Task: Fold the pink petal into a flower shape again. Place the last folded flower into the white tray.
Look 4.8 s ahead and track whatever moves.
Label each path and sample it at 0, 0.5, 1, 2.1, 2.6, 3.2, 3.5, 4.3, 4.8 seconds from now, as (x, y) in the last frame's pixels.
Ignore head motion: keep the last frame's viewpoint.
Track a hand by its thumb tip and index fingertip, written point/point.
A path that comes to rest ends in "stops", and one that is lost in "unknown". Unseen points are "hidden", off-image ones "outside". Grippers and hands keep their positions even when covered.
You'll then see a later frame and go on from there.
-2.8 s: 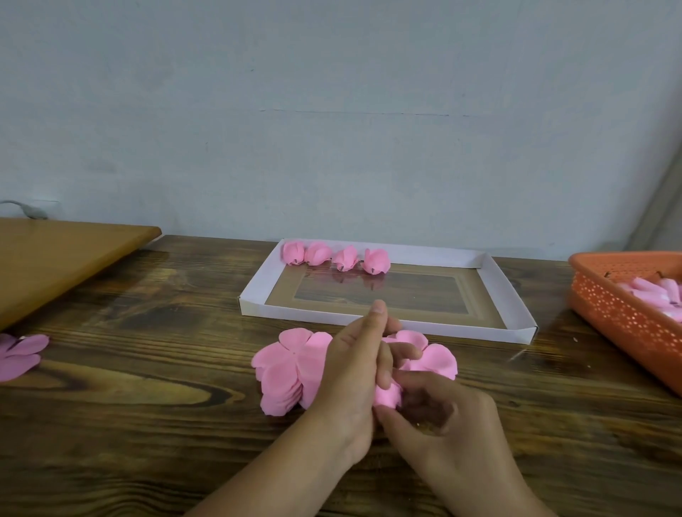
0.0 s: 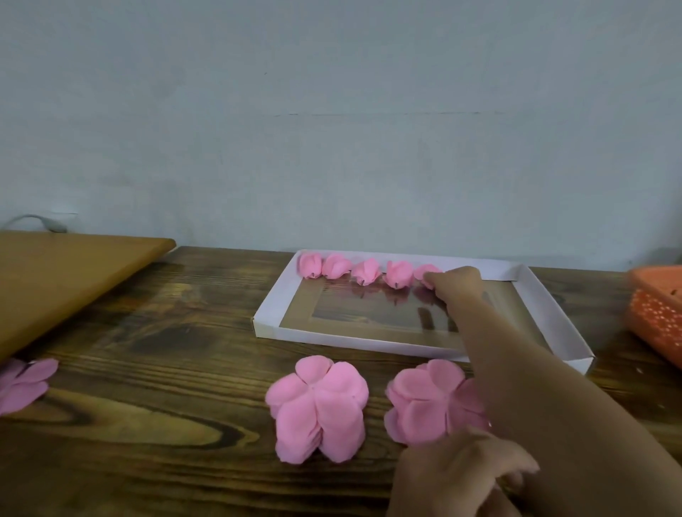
rolled pink flower bud: hidden hidden hidden hidden hidden hidden (470, 375) (489, 375) (472, 378)

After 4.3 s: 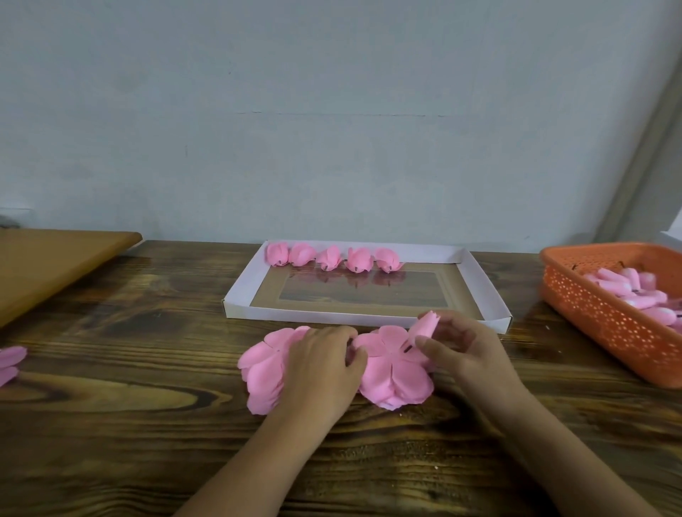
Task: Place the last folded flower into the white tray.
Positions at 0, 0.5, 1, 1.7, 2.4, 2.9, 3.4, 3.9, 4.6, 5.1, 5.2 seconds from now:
rolled pink flower bud: (423, 328) (409, 332) (408, 334) (408, 332) (407, 331) (406, 329) (405, 329) (403, 333) (402, 333) (408, 326) (404, 330)
pink five-lobed petal sheet: (392, 358) (392, 358) (393, 349) (394, 335) (394, 336) (392, 338) (386, 338) (385, 340) (394, 347) (394, 338) (392, 340)
left hand: (362, 337)/(361, 331) (359, 341)/(368, 332) (370, 331)/(377, 329) (364, 316)/(372, 315) (372, 331)/(371, 302) (390, 331)/(386, 315) (371, 324)/(378, 318) (384, 322)/(399, 322) (407, 336)/(421, 323) (372, 331)/(365, 308) (370, 328)/(361, 306)
right hand: (417, 338)/(414, 322) (403, 342)/(400, 323) (401, 344)/(394, 321) (401, 346)/(399, 320) (405, 344)/(400, 319) (400, 345)/(419, 296) (397, 347)/(397, 322) (394, 346)/(391, 325) (400, 351)/(394, 324) (407, 342)/(406, 320) (400, 348)/(399, 325)

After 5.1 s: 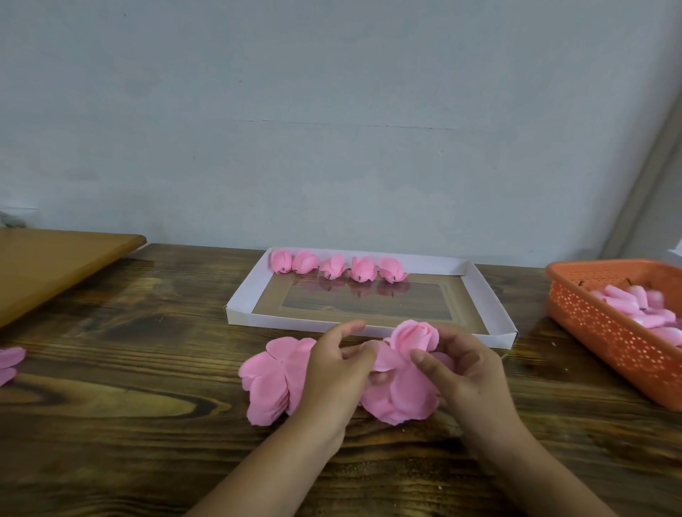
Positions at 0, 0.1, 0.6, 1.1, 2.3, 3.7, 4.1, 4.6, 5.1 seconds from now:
rolled pink flower bud: (413, 339) (409, 343) (411, 341) (417, 339) (417, 340) (408, 346) (418, 342) (430, 334) (433, 336)
pink five-lobed petal sheet: (404, 354) (402, 356) (405, 350) (413, 350) (416, 350) (409, 353) (415, 350) (419, 354) (426, 365)
left hand: (375, 343)/(369, 319) (374, 340)/(366, 317) (380, 354)/(384, 318) (404, 349)/(403, 332) (408, 340)/(407, 334) (386, 332)/(411, 344) (391, 349)/(411, 325) (388, 354)/(395, 338) (414, 381)/(429, 335)
right hand: (412, 355)/(411, 333) (404, 362)/(404, 338) (408, 359)/(407, 337) (414, 354)/(405, 331) (407, 358)/(406, 332) (404, 361)/(396, 330) (410, 354)/(406, 325) (423, 351)/(420, 329) (416, 345)/(407, 333)

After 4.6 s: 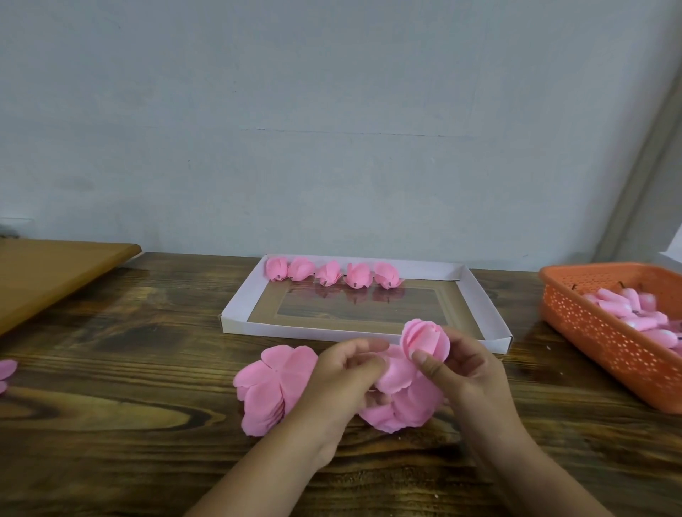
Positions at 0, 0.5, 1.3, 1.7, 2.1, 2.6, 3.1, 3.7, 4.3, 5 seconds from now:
rolled pink flower bud: (424, 341) (428, 342) (410, 352) (410, 354) (405, 351) (407, 354) (405, 350) (405, 348) (406, 349) (406, 361)
left hand: (383, 362)/(390, 345) (409, 388)/(423, 342) (391, 350)/(388, 334) (405, 347)/(407, 331) (386, 338)/(395, 337) (397, 342)/(399, 338) (414, 362)/(413, 343) (403, 362)/(385, 346) (393, 346)/(399, 340) (408, 366)/(420, 358)
right hand: (417, 358)/(414, 336) (411, 352)/(402, 340) (405, 364)/(382, 346) (400, 364)/(379, 351) (404, 358)/(378, 358) (397, 372)/(380, 360) (396, 372)/(394, 336) (405, 366)/(392, 336) (405, 366)/(392, 340) (400, 387)/(398, 324)

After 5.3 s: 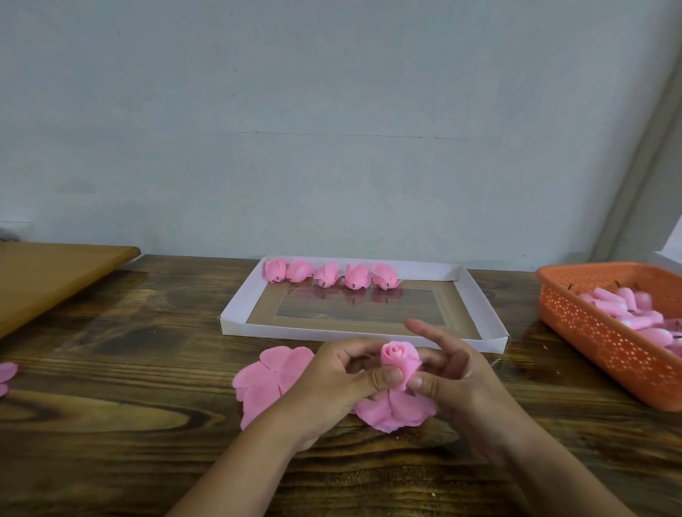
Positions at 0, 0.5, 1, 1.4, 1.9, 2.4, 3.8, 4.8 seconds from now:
rolled pink flower bud: (399, 359) (382, 337) (381, 335) (389, 346) (398, 353) (400, 357) (404, 366) (403, 360)
pink five-lobed petal sheet: (404, 372) (403, 342) (404, 352) (410, 357) (412, 360) (413, 360) (412, 368) (409, 366)
left hand: (405, 365)/(413, 346) (389, 344)/(393, 325) (385, 340)/(388, 322) (395, 353)/(398, 329) (406, 363)/(410, 335) (413, 361)/(413, 336) (414, 380)/(410, 356) (413, 367)/(407, 346)
right hand: (399, 386)/(402, 323) (413, 366)/(414, 328) (422, 349)/(414, 354) (428, 346)/(414, 346) (425, 348)/(411, 351) (413, 358)/(412, 357) (416, 362)/(407, 354) (419, 365)/(404, 328)

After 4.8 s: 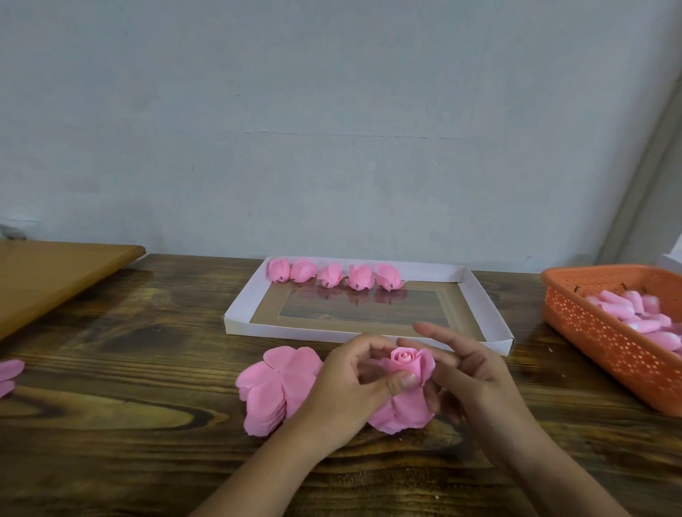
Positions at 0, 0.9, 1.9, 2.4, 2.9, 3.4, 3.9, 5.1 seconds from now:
left hand: (417, 368)/(411, 347) (414, 372)/(397, 340) (419, 373)/(403, 342) (402, 355)/(414, 343) (401, 379)/(417, 353) (400, 367)/(413, 353) (401, 369)/(415, 355) (399, 366)/(408, 347)
right hand: (422, 367)/(408, 329) (420, 368)/(407, 352) (415, 368)/(384, 354) (425, 375)/(398, 358) (414, 385)/(396, 359) (402, 379)/(389, 358) (406, 387)/(394, 362) (416, 366)/(400, 347)

